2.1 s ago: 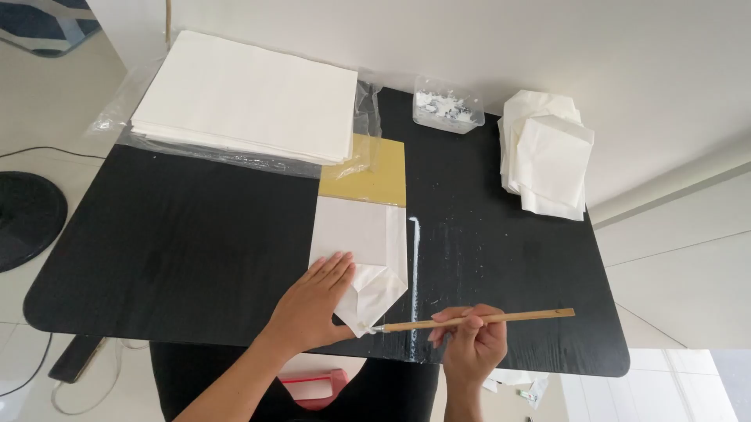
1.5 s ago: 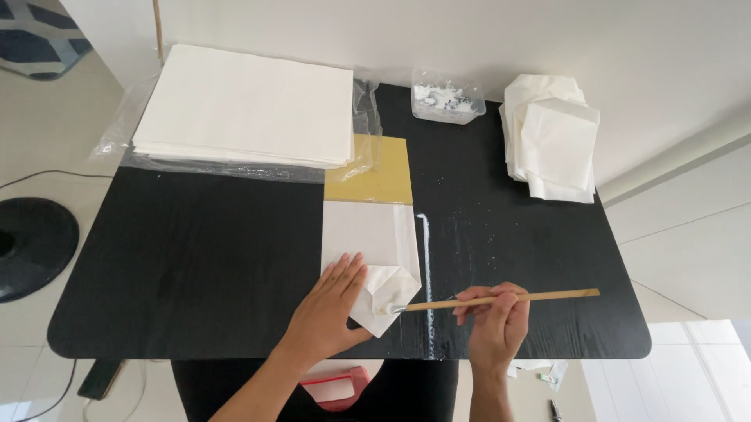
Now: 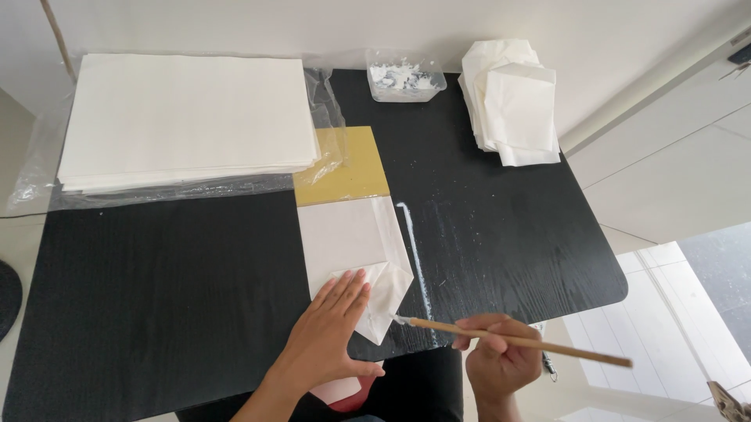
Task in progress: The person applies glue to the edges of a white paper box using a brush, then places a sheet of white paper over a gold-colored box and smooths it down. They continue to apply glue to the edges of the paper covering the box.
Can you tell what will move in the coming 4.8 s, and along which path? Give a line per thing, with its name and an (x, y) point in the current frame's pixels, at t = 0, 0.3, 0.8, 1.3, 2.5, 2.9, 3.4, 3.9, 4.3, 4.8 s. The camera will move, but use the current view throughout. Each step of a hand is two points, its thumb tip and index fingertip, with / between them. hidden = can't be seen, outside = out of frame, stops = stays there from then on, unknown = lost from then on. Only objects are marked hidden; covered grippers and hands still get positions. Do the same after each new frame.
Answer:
wooden glue brush: (512, 340) (473, 363) (483, 398) (471, 414) (498, 401) (490, 401) (470, 388) (459, 372) (490, 370) (494, 363)
white folded paper bag: (357, 258) (355, 262) (356, 277) (356, 280) (356, 281) stops
left hand: (388, 372)/(375, 286) (385, 373)/(375, 292) (378, 376)/(373, 308) (376, 369)/(373, 311) (357, 374)/(342, 308) (357, 374)/(342, 309) (356, 373)/(341, 309) (355, 376)/(342, 311) (368, 367)/(340, 305) (374, 362)/(339, 306)
right hand: (497, 340)/(490, 331) (453, 369)/(455, 354) (462, 404)/(462, 384) (446, 419)/(451, 395) (486, 406)/(475, 383) (477, 405)/(466, 381) (459, 395)/(451, 375) (457, 376)/(444, 365) (495, 372)/(474, 363) (497, 367)/(477, 355)

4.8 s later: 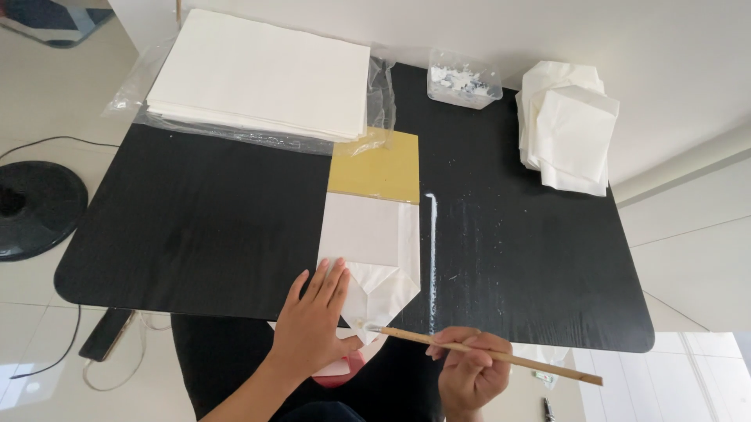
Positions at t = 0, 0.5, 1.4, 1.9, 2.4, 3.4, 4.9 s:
wooden glue brush: (483, 353) (488, 345) (473, 327) (476, 325) (498, 337) (501, 334) (488, 336)
left hand: (368, 335)/(349, 271) (368, 332)/(349, 271) (362, 332)/(350, 273) (363, 340)/(365, 276) stops
right hand: (485, 355)/(468, 344) (490, 345)/(475, 337) (470, 329)/(457, 321) (472, 327)/(458, 320) (501, 339)/(485, 331) (502, 334)/(485, 325) (495, 341)/(478, 329)

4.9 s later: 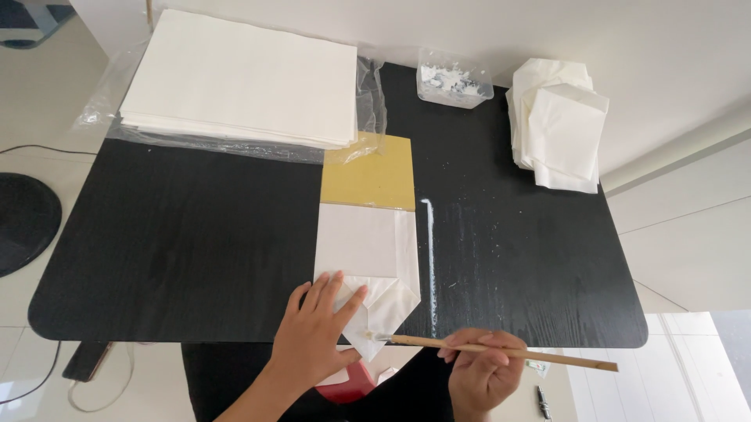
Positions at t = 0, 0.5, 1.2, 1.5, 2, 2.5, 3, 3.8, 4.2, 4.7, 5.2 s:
wooden glue brush: (495, 351) (497, 355) (473, 345) (480, 352) (484, 345) (474, 340) (494, 350) (491, 355) (492, 350) (501, 354) (499, 354)
left hand: (364, 350)/(365, 290) (362, 350)/(356, 286) (362, 346)/(348, 285) (366, 346)/(348, 285) (363, 344)/(348, 284) (364, 347)/(349, 285) (365, 345)/(349, 285) (368, 347)/(359, 287) stops
right hand: (503, 357)/(484, 342) (502, 359)/(484, 344) (470, 348)/(458, 336) (478, 355)/(461, 345) (483, 344)/(471, 338) (473, 342)/(460, 338) (499, 352)/(479, 344) (490, 356)/(475, 349) (495, 353)/(479, 343) (501, 356)/(485, 349) (494, 357)/(480, 346)

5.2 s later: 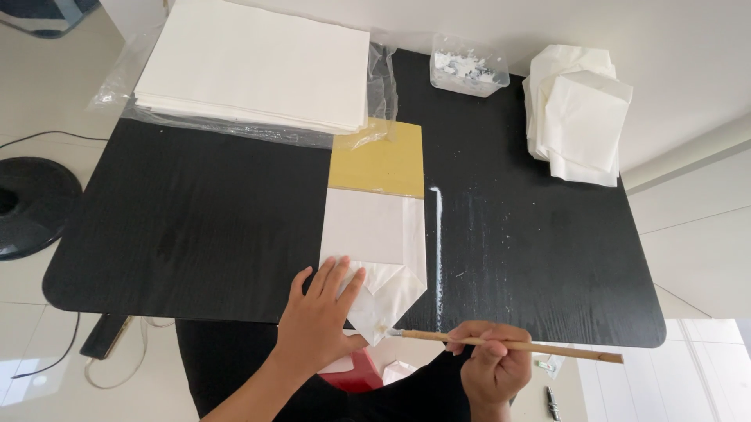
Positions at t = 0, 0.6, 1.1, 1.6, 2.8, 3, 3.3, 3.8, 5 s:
wooden glue brush: (505, 345) (452, 378) (456, 386) (456, 394) (423, 392) (410, 392) (405, 391) (418, 382) (522, 88)
left hand: (372, 335)/(364, 273) (372, 336)/(365, 274) (371, 340)/(366, 273) (362, 334)/(364, 272) (353, 351)/(355, 273) (354, 350)/(355, 273) (354, 351)/(355, 273) (356, 347)/(353, 272) (349, 278)/(351, 269)
right hand: (499, 347)/(485, 336) (449, 406)/(460, 379) (456, 407)/(445, 370) (455, 417)/(443, 385) outside/(422, 394) (426, 407)/(427, 406) (412, 409)/(413, 401) (438, 408)/(435, 392) (521, 75)/(516, 74)

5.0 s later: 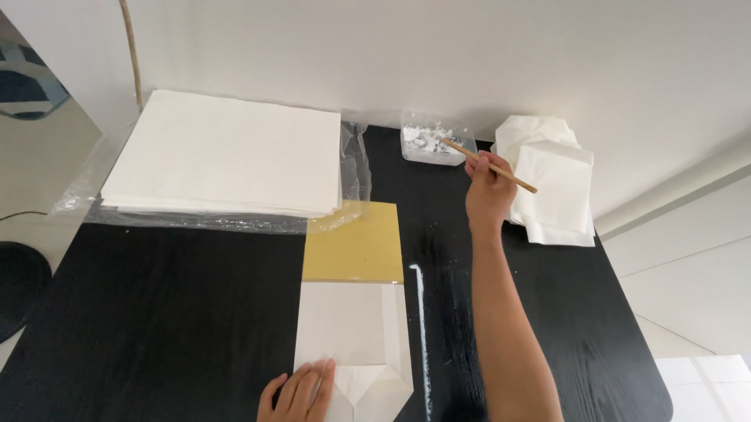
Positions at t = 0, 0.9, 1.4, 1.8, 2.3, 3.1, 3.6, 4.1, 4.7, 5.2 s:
white folded paper bag: (354, 349) (359, 347) (355, 357) (354, 355) (354, 350) (353, 365) (352, 372) (355, 376) outside outside
gold cardboard box form: (353, 244) (353, 244) (353, 244) (353, 244) (353, 244) (353, 244) (353, 244) (354, 268) (350, 378) (351, 351)
left hand: (330, 377)/(331, 366) (370, 406)/(346, 347) (359, 420)/(344, 359) (352, 410)/(347, 379) (356, 395)/(360, 371) outside/(364, 403) outside/(357, 419) outside outside outside
right hand: (485, 157)/(480, 154) (412, 344)/(415, 297) (363, 396)/(383, 357) (365, 398)/(381, 351) (364, 413)/(379, 378) outside/(361, 409) outside/(372, 371) (355, 232)/(379, 224) (381, 352)/(391, 327) (347, 330)/(368, 271)

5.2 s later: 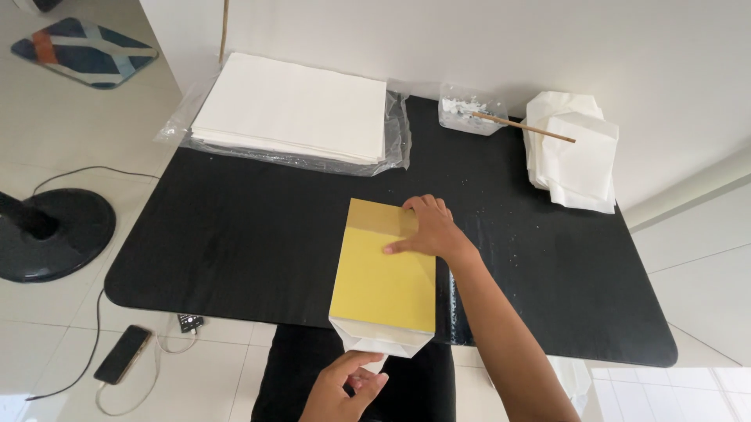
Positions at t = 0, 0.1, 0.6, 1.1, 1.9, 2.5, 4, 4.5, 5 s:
white folded paper bag: (381, 339) (377, 350) (352, 324) (368, 301) (183, 242) (410, 242) (586, 149) (570, 151) (569, 161)
gold cardboard box form: (386, 267) (385, 280) (428, 286) (463, 320) (452, 264) (407, 180) hidden hidden (364, 258)
left hand: (385, 373)/(382, 360) (384, 366)/(381, 369) (353, 330)/(353, 347) (368, 301)/(368, 303) (131, 240)/(115, 239) (375, 236)/(365, 234) unknown
right hand: (384, 250)/(402, 209) (388, 255)/(407, 214) (495, 259)/(515, 282) (538, 330)/(524, 342) (532, 232)/(530, 248) (476, 229)/(436, 211) (599, 132)/(626, 129) (559, 132)/(585, 134) (646, 122)/(666, 127)

